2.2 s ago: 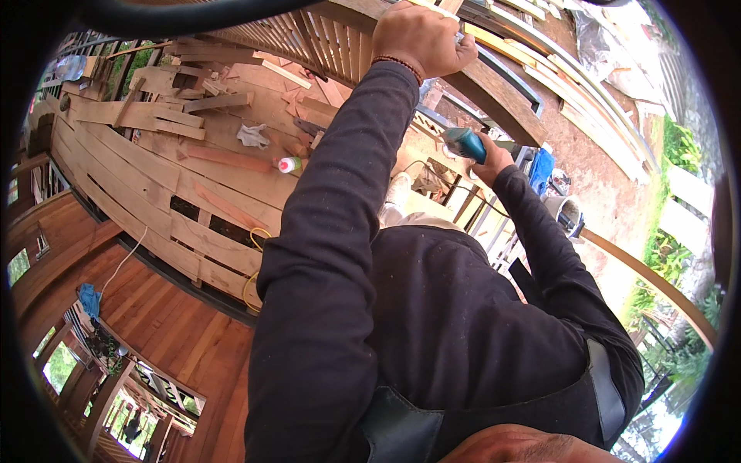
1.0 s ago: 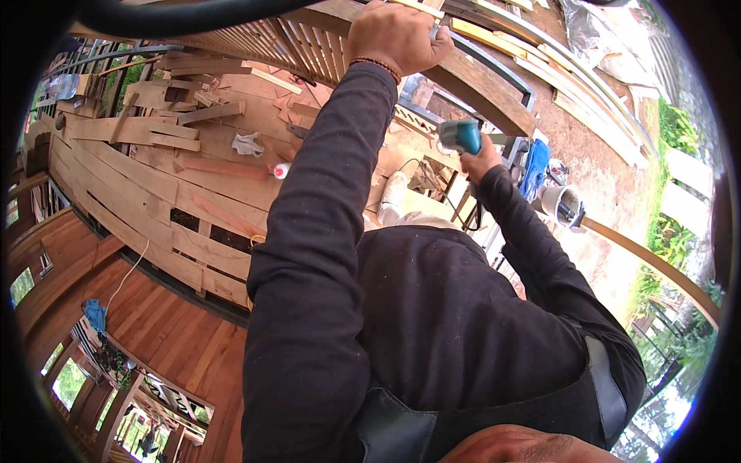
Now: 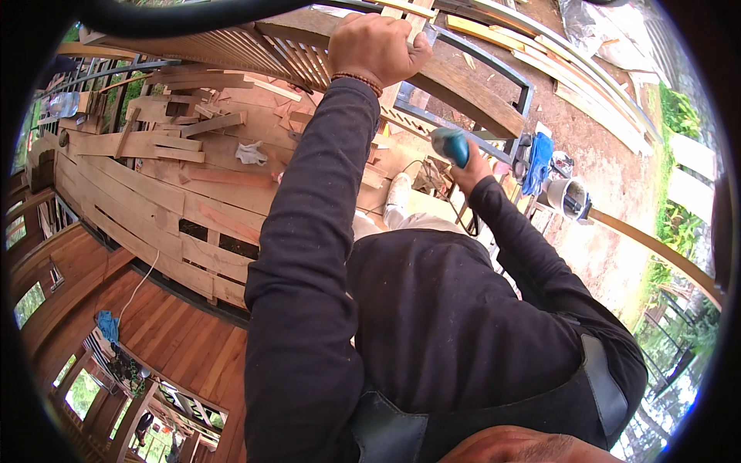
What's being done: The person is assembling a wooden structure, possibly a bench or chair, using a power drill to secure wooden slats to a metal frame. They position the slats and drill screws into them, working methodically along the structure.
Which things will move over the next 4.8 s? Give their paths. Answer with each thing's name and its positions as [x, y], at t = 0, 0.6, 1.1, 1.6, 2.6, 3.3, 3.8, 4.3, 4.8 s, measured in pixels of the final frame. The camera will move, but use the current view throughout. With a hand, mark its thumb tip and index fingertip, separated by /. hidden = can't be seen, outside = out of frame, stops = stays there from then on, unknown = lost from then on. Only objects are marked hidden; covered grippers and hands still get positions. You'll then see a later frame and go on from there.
teal corded power drill: [453, 147] [443, 167] [484, 165] [464, 150] [453, 161] [455, 165] [444, 165] [468, 148] [435, 148]
right hand: [453, 167]/[464, 143] [451, 193]/[462, 159] [488, 189]/[498, 163] [470, 173]/[480, 143] [459, 185]/[470, 155] [462, 190]/[470, 157] [452, 194]/[459, 158] [471, 171]/[479, 149] [448, 174]/[448, 138]

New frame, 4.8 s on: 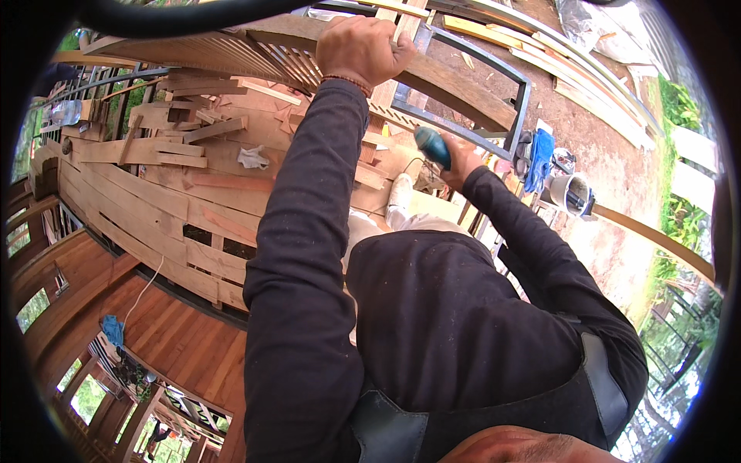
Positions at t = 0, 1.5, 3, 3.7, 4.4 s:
teal corded power drill: [433, 146] [429, 134] [451, 115] [461, 121] [457, 146]
right hand: [446, 171]/[446, 135] [439, 152]/[441, 126] [452, 130]/[457, 121] [467, 134]/[471, 131] [459, 166]/[470, 144]

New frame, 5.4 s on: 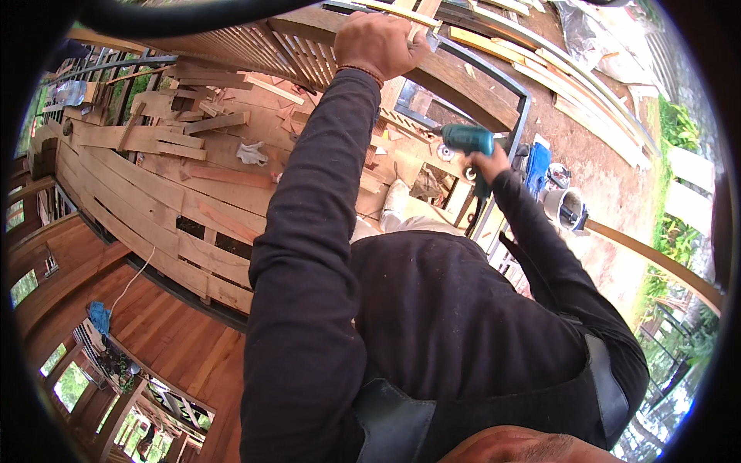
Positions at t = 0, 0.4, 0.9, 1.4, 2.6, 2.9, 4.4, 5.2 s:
teal corded power drill: [469, 140] [458, 126] [454, 123] [442, 121] [471, 155] [465, 151] [444, 137] [436, 141]
right hand: [467, 152]/[470, 146] [459, 140]/[464, 135] [461, 139]/[464, 134] [444, 140]/[451, 130] [474, 175]/[485, 153] [470, 171]/[482, 148] [449, 151]/[458, 134] [448, 158]/[449, 136]

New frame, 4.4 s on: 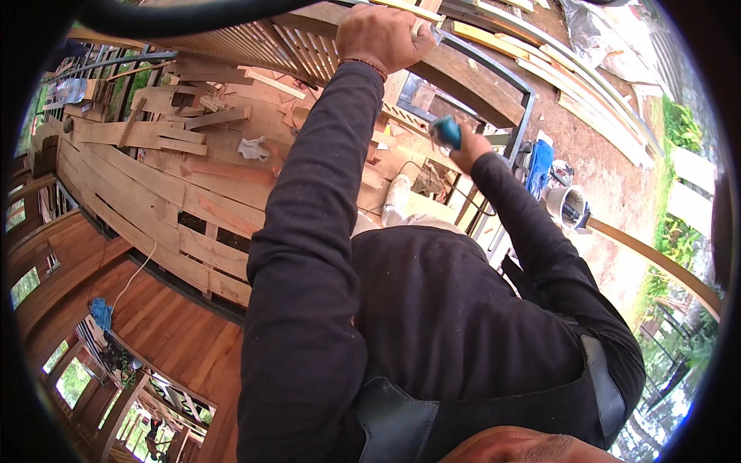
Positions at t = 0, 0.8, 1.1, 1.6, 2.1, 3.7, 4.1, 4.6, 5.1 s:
teal corded power drill: [446, 133] [438, 137] [455, 138] [440, 125] [463, 125] [461, 137] [446, 129] [462, 158] [466, 142]
right hand: [452, 147]/[460, 130] [450, 154]/[451, 132] [459, 156]/[468, 131] [449, 140]/[453, 121] [467, 142]/[470, 130] [467, 151]/[476, 132] [450, 146]/[461, 130] [467, 182]/[479, 150] [466, 160]/[476, 144]

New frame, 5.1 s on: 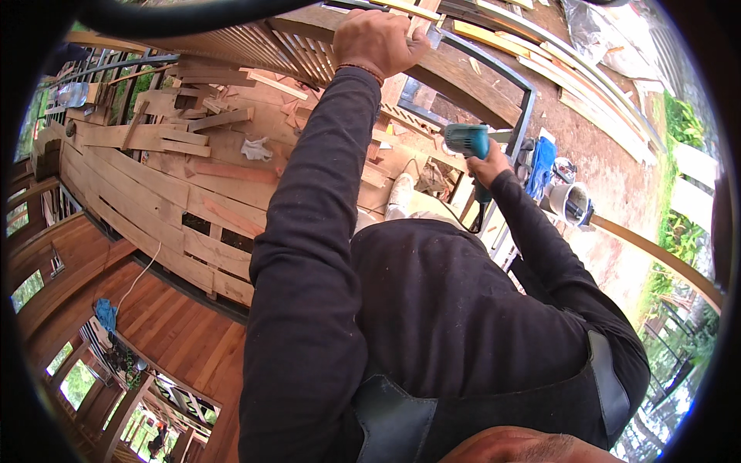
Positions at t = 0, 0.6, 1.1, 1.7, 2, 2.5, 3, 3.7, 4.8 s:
teal corded power drill: [468, 141] [455, 159] [438, 138] [471, 152] [442, 153] [466, 158] [438, 151] [492, 229] [457, 233]
slatted wooden panel: [310, 52] [309, 49] [315, 50] [313, 51] [314, 49] [313, 50] [310, 52] [316, 56] [326, 59]
left hand: [422, 28]/[401, 29] [420, 28]/[400, 33] [420, 33]/[402, 34] [426, 33]/[405, 31] [423, 30]/[403, 31] [427, 30]/[403, 30] [422, 33]/[401, 36] [389, 50]/[375, 49] [383, 36]/[370, 40]
right hand: [468, 159]/[478, 143] [462, 185]/[469, 153] [442, 157]/[453, 138] [465, 168]/[473, 158] [443, 175]/[460, 152] [460, 175]/[473, 162] [443, 174]/[454, 149] [488, 238]/[500, 232] [445, 251]/[446, 247]

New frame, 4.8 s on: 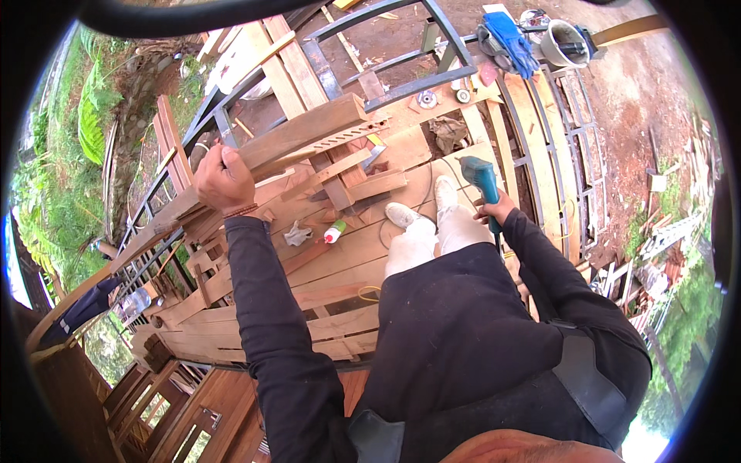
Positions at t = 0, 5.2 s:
teal corded power drill: [480, 178] [387, 120]
slatted wooden panel: [220, 197] [249, 180]
left hand: [228, 144]/[231, 151] [183, 113]/[173, 111]
right hand: [481, 204]/[482, 198] [417, 130]/[406, 121]

